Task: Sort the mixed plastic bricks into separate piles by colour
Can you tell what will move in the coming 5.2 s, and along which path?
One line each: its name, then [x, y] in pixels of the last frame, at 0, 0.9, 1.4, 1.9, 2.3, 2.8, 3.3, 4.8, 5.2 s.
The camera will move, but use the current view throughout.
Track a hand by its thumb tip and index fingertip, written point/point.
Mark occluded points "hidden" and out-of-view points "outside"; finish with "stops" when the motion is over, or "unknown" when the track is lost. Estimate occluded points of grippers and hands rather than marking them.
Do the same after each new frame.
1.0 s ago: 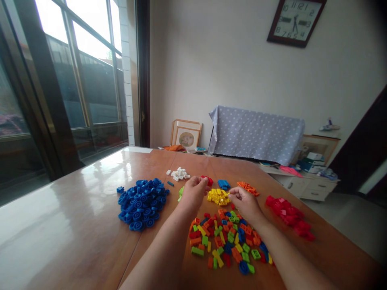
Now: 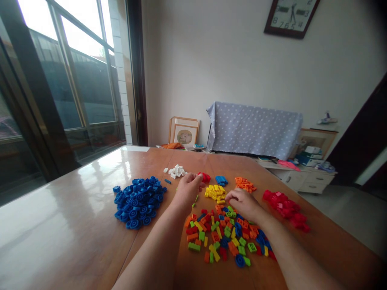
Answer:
small red brick: hidden hidden hidden hidden hidden [224, 191] [204, 176] hidden hidden
left hand: [205, 175]/[202, 182] [209, 181]/[205, 186] [214, 191]/[212, 194] [205, 180]/[202, 184] [197, 174]/[193, 177] [178, 171]/[178, 173] [177, 171]/[177, 173] [188, 173]/[188, 174] [186, 172]/[185, 173]
right hand: [231, 200]/[227, 202] [237, 205]/[232, 207] [240, 202]/[232, 200] [231, 200]/[235, 203] [234, 198]/[235, 201] [228, 193]/[227, 195] [205, 176]/[207, 178] [241, 203]/[241, 205] [236, 205]/[236, 206]

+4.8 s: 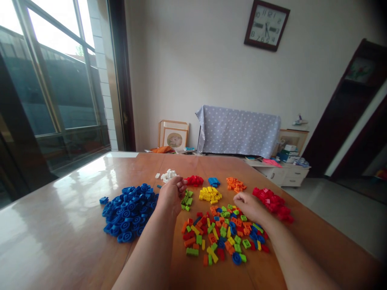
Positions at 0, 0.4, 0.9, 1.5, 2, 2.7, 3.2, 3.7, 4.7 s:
small lime green brick: hidden hidden hidden hidden [225, 211] [218, 198] [189, 188] hidden hidden
small yellow brick: hidden [228, 208] [203, 206] [207, 194] hidden hidden hidden hidden hidden
left hand: [183, 177]/[182, 179] [180, 177]/[180, 178] [173, 176]/[173, 178] [175, 176]/[174, 177] [189, 178]/[188, 181] [222, 198]/[215, 203] [195, 188]/[194, 187] [189, 193]/[189, 190] [220, 197]/[216, 200]
right hand: [235, 202]/[235, 205] [230, 205]/[230, 206] [206, 206]/[202, 205] [211, 194]/[209, 194] [231, 217]/[226, 212] [219, 207]/[216, 202] [220, 200]/[217, 198] [220, 199]/[217, 197] [217, 201]/[217, 200]

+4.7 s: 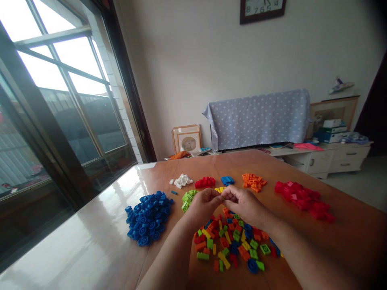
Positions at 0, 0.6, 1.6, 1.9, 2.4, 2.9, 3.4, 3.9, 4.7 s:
small lime green brick: [221, 197] [189, 193] hidden hidden hidden hidden hidden hidden hidden
small lime green brick: hidden hidden [234, 211] [237, 208] [224, 198] [190, 191] [189, 193] hidden hidden
left hand: [224, 198]/[221, 202] [192, 193]/[193, 190] [202, 198]/[207, 195] [207, 200]/[212, 198] [225, 205]/[226, 202] [191, 189]/[192, 185] [191, 194]/[191, 191] [194, 196]/[199, 193] [206, 196]/[209, 193]
right hand: [223, 202]/[223, 201] [229, 196]/[226, 192] [239, 205]/[236, 205] [241, 209]/[240, 209] [225, 199]/[226, 200] [230, 191]/[229, 194] [233, 188]/[231, 192] [237, 190]/[235, 191] [249, 209]/[251, 209]

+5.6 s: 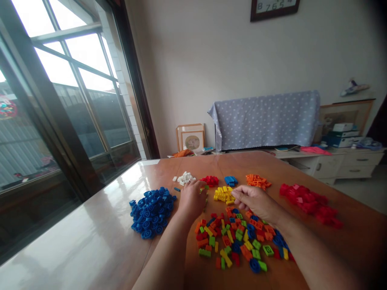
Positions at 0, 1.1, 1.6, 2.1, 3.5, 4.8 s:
lime green square brick: [239, 216] [239, 216] [239, 216] [239, 216] [229, 198] [190, 190]
left hand: [206, 191]/[208, 186] [189, 183]/[191, 179] [182, 178]/[180, 176] [195, 178]/[193, 176] [237, 200]/[233, 199] [194, 189]/[193, 187]
right hand: [233, 192]/[233, 199] [248, 185]/[244, 186] [248, 186]/[245, 186] [241, 212]/[243, 212] [232, 195]/[234, 199] [250, 181]/[251, 186]

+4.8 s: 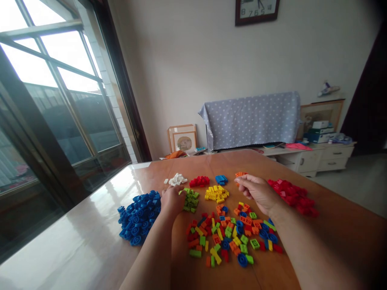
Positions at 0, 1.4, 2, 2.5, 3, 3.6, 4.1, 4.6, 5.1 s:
small orange brick: hidden [221, 200] [251, 190] [249, 188] hidden hidden hidden hidden hidden
small orange brick: hidden hidden hidden hidden [243, 205] [242, 192] [242, 188] hidden hidden
left hand: [185, 191]/[184, 189] [204, 193]/[206, 195] [196, 189]/[198, 193] [197, 190]/[199, 193] [198, 190]/[200, 193] [198, 190]/[200, 193] [197, 190]/[198, 187] [199, 195]/[199, 190] [196, 201]/[201, 196]
right hand: [237, 180]/[239, 184] [224, 201]/[225, 203] [256, 187]/[255, 186] [252, 188]/[251, 186] [243, 206]/[248, 207] [252, 193]/[252, 193] [248, 193]/[242, 190] [243, 195]/[239, 193] [242, 206]/[239, 203]

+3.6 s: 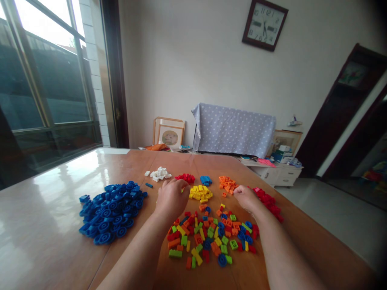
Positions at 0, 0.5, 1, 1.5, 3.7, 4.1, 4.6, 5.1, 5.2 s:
small dark blue brick: [208, 209] [208, 209] [208, 209] [208, 209] [210, 211] [211, 212] [206, 197] [195, 196] hidden
left hand: [188, 187]/[188, 190] [187, 187]/[186, 185] [187, 192]/[187, 188] [183, 198]/[188, 194] [194, 206]/[198, 205] [195, 207]/[200, 206] [203, 197]/[204, 201] [197, 187]/[194, 188] [183, 179]/[182, 181]
right hand: [234, 196]/[233, 197] [230, 196]/[225, 193] [226, 197]/[222, 196] [224, 208]/[221, 205] [212, 210]/[211, 209] [214, 211]/[211, 209] [208, 200]/[208, 198] [205, 198]/[204, 190] [207, 196]/[206, 189]

